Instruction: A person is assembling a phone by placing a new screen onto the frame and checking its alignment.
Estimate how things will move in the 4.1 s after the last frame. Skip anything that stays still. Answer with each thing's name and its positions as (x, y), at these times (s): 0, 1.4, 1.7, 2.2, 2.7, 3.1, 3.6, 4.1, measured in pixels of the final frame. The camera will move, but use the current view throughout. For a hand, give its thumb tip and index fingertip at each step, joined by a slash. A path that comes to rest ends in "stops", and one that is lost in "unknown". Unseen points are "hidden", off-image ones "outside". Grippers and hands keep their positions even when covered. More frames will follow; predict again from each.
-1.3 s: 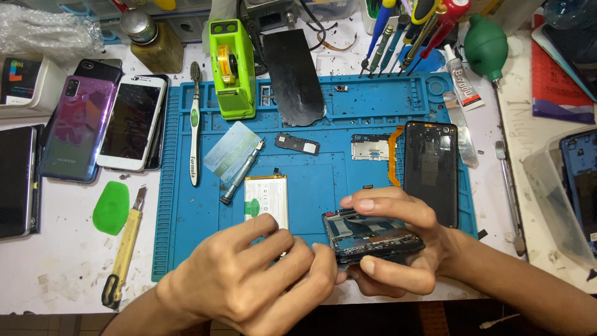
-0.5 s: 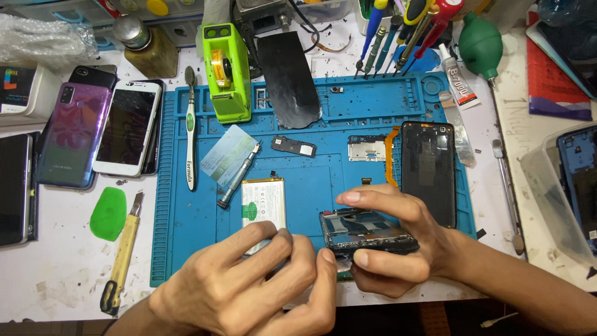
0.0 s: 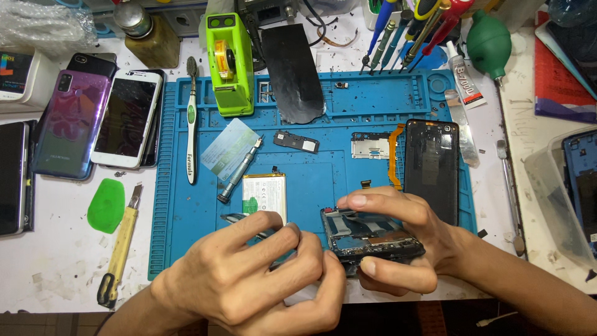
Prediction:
black phone frame: (370, 232) (398, 200) (394, 211) (391, 209) (401, 188) (401, 180) (405, 175) (406, 170)
phone screen panel with orange flex cable: (378, 255) (398, 209) (400, 229) (405, 233) hidden hidden hidden hidden
left hand: (326, 264)/(330, 263) (348, 216)/(342, 217) (364, 243)/(357, 231) (369, 245)/(363, 240) (364, 217)/(360, 221) (358, 204)/(354, 209) (351, 207)/(354, 213) (350, 205)/(351, 210)
right hand: (367, 257)/(368, 253) (367, 223)/(415, 209) (375, 243)/(416, 235) (390, 255)/(411, 206) (403, 205)/(422, 166) (405, 190)/(425, 161) (391, 196)/(427, 146) (394, 190)/(428, 142)

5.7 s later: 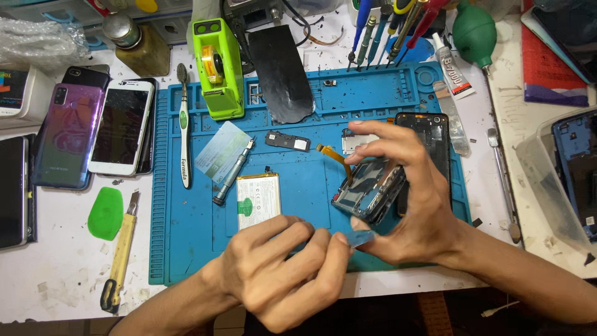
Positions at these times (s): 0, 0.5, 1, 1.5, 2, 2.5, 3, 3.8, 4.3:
black phone frame: (369, 189) (368, 185) (354, 173) (340, 170) (354, 178) (314, 194) (331, 217) (337, 239) (357, 241)
phone screen panel with orange flex cable: (384, 200) (381, 194) (357, 176) (343, 173) (358, 183) (316, 197) (330, 218) (340, 235) (364, 234)
thin metal pry tool with black handle: (336, 242) (347, 227) (327, 210) hidden hidden hidden hidden (259, 216) (271, 222)
left hand: (342, 259)/(342, 241) (345, 235)/(339, 229) (326, 218)/(319, 218) (314, 203)/(307, 205) (322, 222)/(325, 216) (293, 222)/(270, 243) (305, 212)/(299, 216) (266, 208)/(285, 206) (302, 209)/(292, 219)
right hand: (349, 228)/(363, 153) (336, 213)/(362, 149) (339, 195)/(342, 128) (311, 188)/(328, 133) (322, 202)/(352, 132) (290, 215)/(296, 150) (326, 228)/(305, 184) (361, 264)/(288, 160) (397, 254)/(305, 152)

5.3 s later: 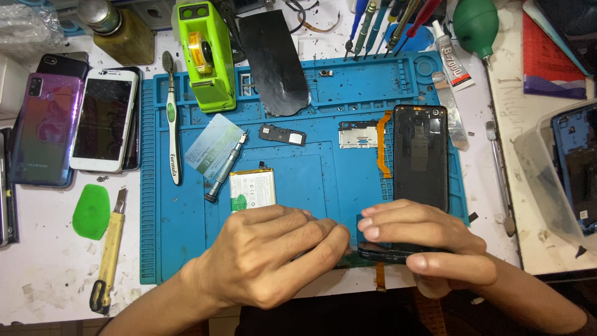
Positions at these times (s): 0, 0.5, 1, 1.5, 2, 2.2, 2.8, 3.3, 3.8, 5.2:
black phone frame: (401, 255) (373, 210) (369, 225) (369, 230) (363, 227) (361, 219) (396, 175) (364, 188) (343, 193) (357, 167)
phone screen panel with orange flex cable: (399, 248) (373, 206) (366, 215) (363, 218) (358, 214) (358, 212) (394, 171) (359, 190) (338, 193) (356, 165)
thin metal pry tool with black handle: (302, 212) (317, 205) hidden hidden hidden hidden (287, 230) (294, 212) (300, 208) (281, 196)
left hand: (340, 240)/(340, 236) (318, 201)/(311, 203) (302, 218)/(310, 221) (291, 210)/(301, 220) (303, 220)/(306, 216) (311, 219)/(303, 237) (289, 231)/(259, 240) (330, 203)/(329, 157) (350, 226)/(329, 167) (308, 180)/(278, 191)
right hand: (427, 269)/(416, 257) (406, 223)/(400, 202) (381, 226)/(370, 199) (384, 235)/(384, 226) (337, 247)/(374, 232) (323, 221)/(385, 213) (398, 170)/(433, 120) (333, 213)/(343, 124) (333, 201)/(306, 130) (387, 140)/(339, 96)

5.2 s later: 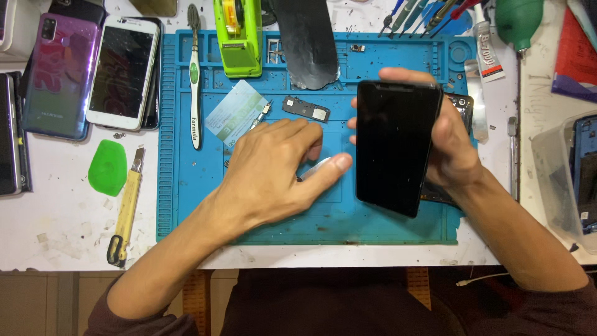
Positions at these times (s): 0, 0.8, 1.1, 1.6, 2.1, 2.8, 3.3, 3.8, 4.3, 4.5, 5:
black phone frame: (396, 149) (391, 150) (389, 153) (386, 155) (385, 154) (381, 153) (390, 154) (390, 184) (393, 198) (387, 210) (372, 222)
phone screen panel with orange flex cable: (395, 147) (390, 150) (388, 153) (385, 155) (385, 154) (379, 157) (386, 166) (387, 189) (389, 204) (382, 215) (366, 225)
thin metal pry tool with black handle: (312, 171) (325, 193) (323, 197) (320, 201) (322, 201) (338, 140) (323, 149) (307, 159) (308, 177) stops
left hand: (343, 158)/(308, 165) (348, 157)/(339, 175) (347, 157)/(333, 184) (342, 160)/(331, 182) (346, 161)/(331, 184) (336, 143)/(331, 148) (337, 146)/(342, 148) (345, 157)/(340, 158) (338, 153)/(336, 173) (338, 154)/(334, 174) (342, 157)/(334, 170)
right hand: (439, 126)/(383, 75) (389, 129)/(375, 92) (387, 136)/(375, 96) (383, 141)/(371, 98) (383, 139)/(372, 97) (437, 127)/(363, 112) (445, 153)/(345, 137) (445, 204)/(343, 156) (450, 217)/(347, 176) (435, 245)/(352, 179) (388, 263)/(353, 180)

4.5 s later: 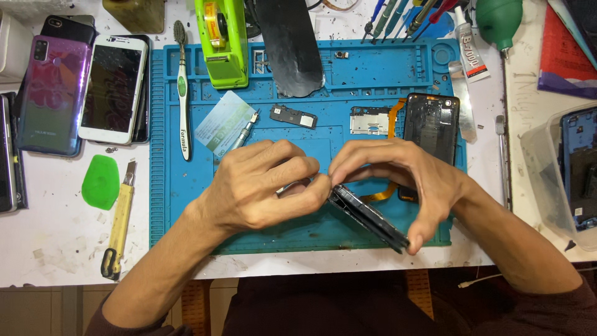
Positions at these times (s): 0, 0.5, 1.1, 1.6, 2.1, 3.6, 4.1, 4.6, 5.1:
black phone frame: (370, 217) (357, 229) (349, 229) (360, 203) (363, 201) (360, 178) (364, 174) (355, 175) (360, 169)
phone screen panel with orange flex cable: (366, 222) (351, 232) (344, 231) (356, 205) (360, 205) (355, 182) (360, 181) (350, 181) (341, 194)
thin metal pry tool with black handle: (290, 188) (292, 185) (286, 183) (281, 168) (277, 168) (194, 175) (207, 178) stops
left hand: (320, 163)/(317, 183) (323, 166)/(317, 179) (326, 174)/(314, 173) (328, 168)/(311, 164) (315, 157)/(311, 167) (203, 134)/(191, 129) (349, 224)/(363, 173) (359, 224)/(342, 173) (359, 224)/(326, 175)
right hand: (416, 251)/(337, 187) (374, 270)/(337, 188) (363, 252)/(337, 183) (384, 232)/(335, 165) (388, 222)/(328, 174) (381, 218)/(338, 148) (379, 211)/(343, 140) (372, 208)/(337, 138) (374, 197)/(346, 124)

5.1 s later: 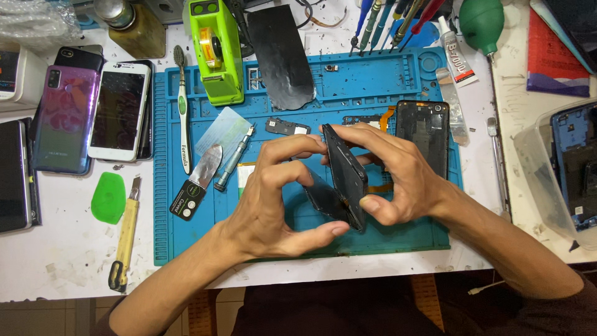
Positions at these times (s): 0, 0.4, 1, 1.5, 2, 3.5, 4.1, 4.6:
black phone frame: (346, 174) (358, 164) (398, 118) (428, 94) (443, 85) (412, 90) (409, 90) (423, 84)
phone screen panel with orange flex cable: (326, 198) (317, 179) (295, 157) (286, 142) (289, 131) (261, 117) (258, 115) (256, 110)
left hand: (346, 226)/(310, 180) (338, 209)/(309, 129) (306, 180)/(256, 104) (280, 168)/(227, 98) (272, 156)/(222, 93) (188, 136)/(179, 69) (176, 124)/(185, 67) (178, 122)/(191, 92)
right hand: (360, 200)/(332, 131) (365, 194)/(350, 111) (427, 133)/(404, 52) (487, 97)/(450, 24) (511, 86)/(468, 28) (465, 85)/(423, 50) (468, 86)/(421, 49) (466, 94)/(475, 36)

